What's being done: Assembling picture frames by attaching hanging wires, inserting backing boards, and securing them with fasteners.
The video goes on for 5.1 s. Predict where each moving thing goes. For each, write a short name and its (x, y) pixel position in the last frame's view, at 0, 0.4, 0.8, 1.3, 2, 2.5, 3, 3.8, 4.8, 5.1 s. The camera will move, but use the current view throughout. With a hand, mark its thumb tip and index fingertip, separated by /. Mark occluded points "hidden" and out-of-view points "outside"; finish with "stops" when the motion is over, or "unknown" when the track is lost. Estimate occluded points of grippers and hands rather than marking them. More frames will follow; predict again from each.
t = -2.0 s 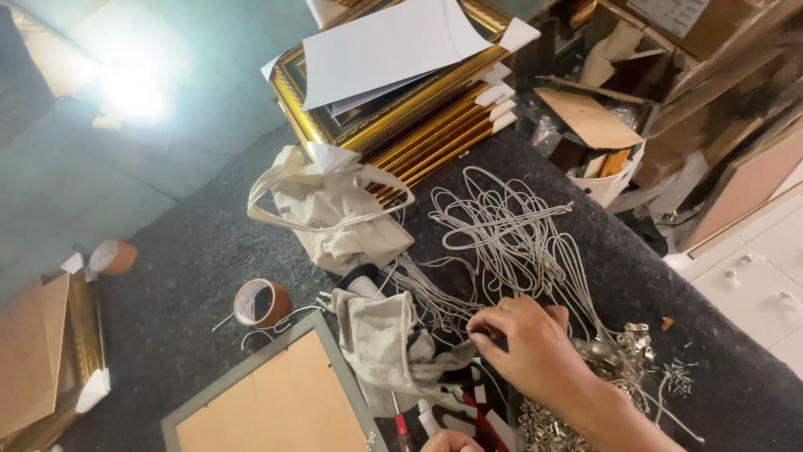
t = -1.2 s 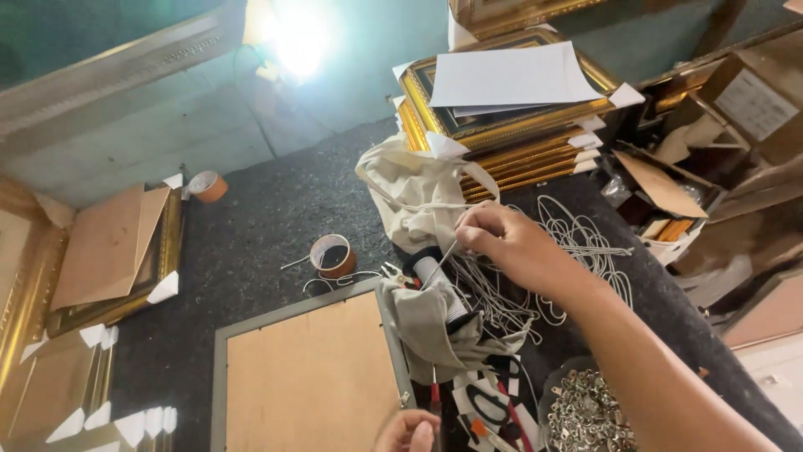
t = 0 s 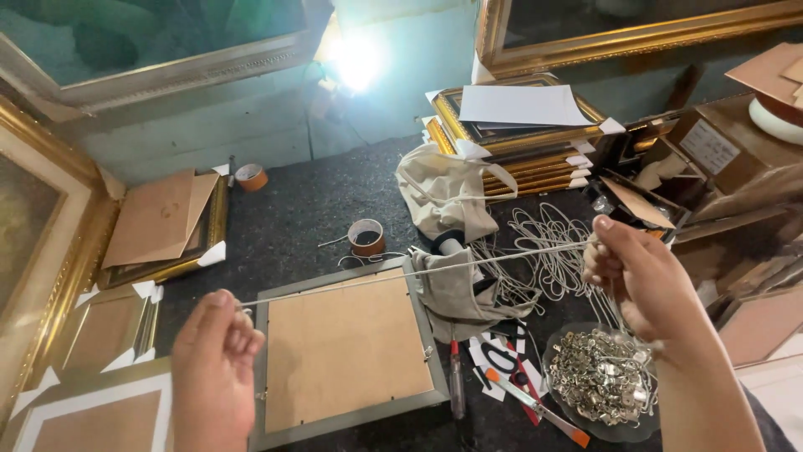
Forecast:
short white cord piece: (414, 274) (505, 262) (588, 202) hidden hidden hidden hidden hidden hidden hidden
white hanging cord: hidden hidden hidden hidden (472, 246) (475, 237) (315, 276) (316, 349) (253, 401) (298, 322)
grey cloth rag: (458, 293) (458, 293) (458, 293) (469, 315) (469, 304) (425, 316) (293, 352) stops
left hand: (225, 297)/(228, 319) (463, 275)/(479, 273) (479, 246)/(481, 229) (459, 325)/(456, 326) (467, 309)/(459, 315) (473, 246)/(480, 250) (196, 282)/(247, 266) (294, 408)/(293, 403) (343, 364)/(341, 390) (245, 329)/(249, 335)
right hand: (594, 225)/(607, 264) (545, 244)/(511, 251) (584, 225)/(565, 224) (504, 236)/(506, 220) (479, 246)/(482, 254) (482, 242)/(482, 243) (439, 289)/(439, 294) (438, 348)/(444, 343) (337, 392)/(319, 330) (363, 326)/(358, 339)

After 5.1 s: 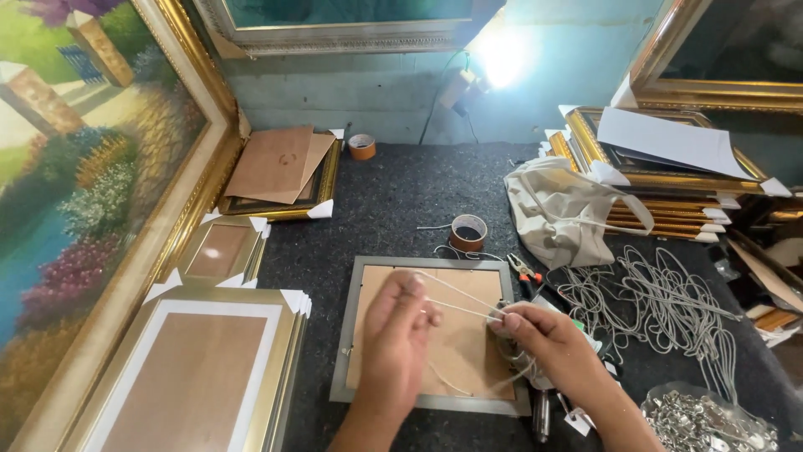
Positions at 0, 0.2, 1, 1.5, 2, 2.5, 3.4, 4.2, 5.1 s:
white hanging cord: (454, 299) (419, 294) (420, 334) (425, 345) (425, 344) (415, 338) (416, 331) (406, 329) (404, 333)
black-handled scissors: hidden hidden hidden (591, 392) (592, 383) (607, 372) (543, 398) (506, 349) (584, 348)
left hand: (424, 292)/(426, 299) (335, 277)/(333, 279) (527, 363)/(525, 341) (519, 353)/(516, 369) (518, 365)/(505, 378) (489, 337)/(493, 353) (483, 302)/(493, 325) (455, 312)/(468, 329) (449, 317)/(462, 324)
right hand: (504, 321)/(490, 331) (527, 320)/(515, 329) (524, 370)/(518, 353) (601, 397)/(598, 394) (599, 392)/(611, 377) (600, 382)/(619, 387) (562, 403)/(523, 432) (507, 347)/(498, 377) (577, 349)/(593, 350)

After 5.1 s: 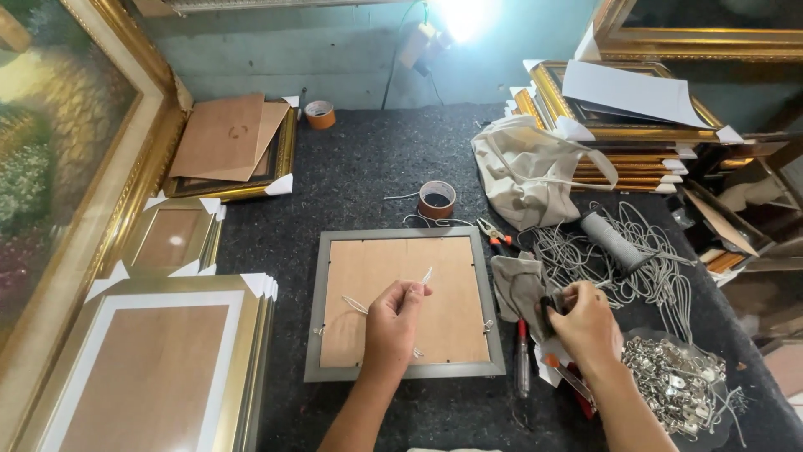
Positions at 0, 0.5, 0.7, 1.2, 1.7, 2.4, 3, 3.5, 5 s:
white hanging cord: (370, 310) (381, 314) (382, 315) (385, 323) (400, 340) (355, 354) (351, 343) (330, 331) (329, 333)
left hand: (416, 289)/(431, 294) (438, 294)/(447, 292) (449, 296)/(455, 295) (466, 316)/(468, 313) (424, 316)/(429, 320) (338, 346)/(328, 344) (313, 335)/(307, 340) (297, 338)/(290, 327) (299, 338)/(297, 335)
right hand: (545, 307)/(560, 306) (530, 297)/(529, 302) (500, 287)/(479, 296) (478, 286)/(474, 298) (429, 332)/(438, 343) (375, 348)/(383, 363) (316, 319)/(314, 309) (310, 329)/(309, 327) (309, 338)/(307, 323)

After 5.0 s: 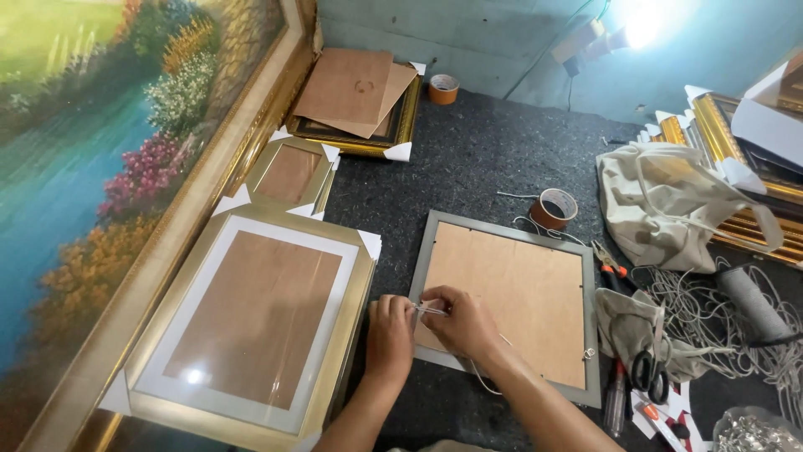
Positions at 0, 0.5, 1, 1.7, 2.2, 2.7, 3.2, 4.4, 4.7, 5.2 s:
white hanging cord: (445, 316) (485, 335) (518, 340) (537, 330) (505, 316) (630, 314) (608, 370) (546, 380) (544, 376) (539, 375)
left hand: (413, 313)/(411, 309) (452, 280)/(462, 284) (518, 327)/(526, 318) (530, 330)/(525, 327) (469, 336)/(456, 292) (443, 332)/(434, 299) (459, 314)/(452, 301) (603, 330)/(605, 330) (599, 328)/(619, 324) (597, 333)/(598, 330)
right hand: (428, 317)/(425, 301) (544, 338)/(537, 338) (538, 352)/(528, 345) (556, 334)/(533, 304) (581, 302)/(571, 291) outside (788, 354)/(775, 327) (601, 353)/(615, 341) (607, 352)/(620, 332) (604, 345)/(620, 327)

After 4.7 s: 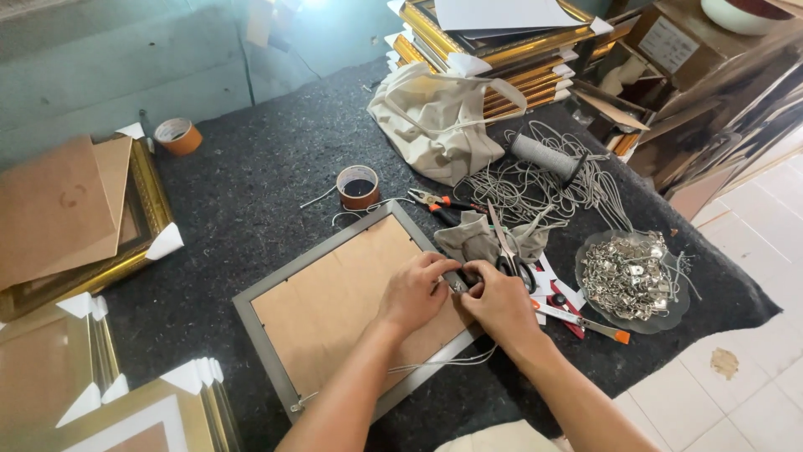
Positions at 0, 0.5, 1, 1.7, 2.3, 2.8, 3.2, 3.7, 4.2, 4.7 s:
white hanging cord: (433, 363) (430, 363) (432, 366) (423, 321) (449, 312) (444, 311) (445, 306) (448, 300) (449, 300) (445, 291)
left hand: (445, 284)/(457, 270) (450, 286)/(448, 283) (446, 281)/(442, 282) (449, 259)/(463, 265) (446, 295)/(448, 279) (444, 291)/(447, 276) (447, 284)/(451, 275) (449, 287)/(458, 275) (450, 287)/(454, 286) (449, 299)/(448, 278)
right hand: (465, 298)/(466, 270) (460, 293)/(463, 265) (456, 297)/(464, 278) (482, 258)/(473, 250) (465, 312)/(477, 300) (455, 305)/(471, 296) (457, 303)/(469, 295) (460, 299)/(472, 291) (458, 296)/(455, 279) (468, 280)/(470, 276)

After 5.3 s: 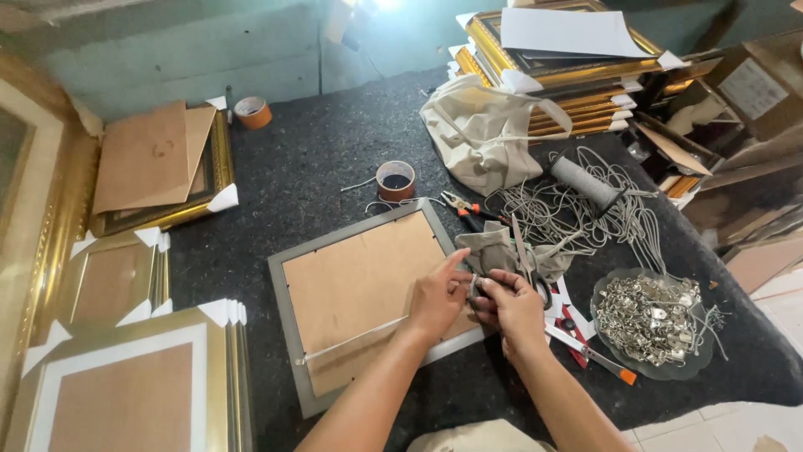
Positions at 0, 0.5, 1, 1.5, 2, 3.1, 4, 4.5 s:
white hanging cord: (383, 328) (389, 327) (379, 337) (375, 335) (383, 330) (395, 334) (363, 342) (368, 343)
left hand: (463, 289)/(470, 253) (467, 287)/(458, 277) (447, 286)/(433, 271) (433, 325)/(428, 307) (431, 316)/(427, 315) (438, 369)/(416, 338) (433, 325)/(429, 319) (434, 321)/(431, 318)
right hand: (482, 283)/(491, 276) (484, 287)/(486, 273) (467, 301)/(462, 283) (456, 276)/(457, 273) (482, 279)/(483, 273) (472, 288)/(486, 290) (441, 315)/(438, 305) (443, 316)/(433, 313)

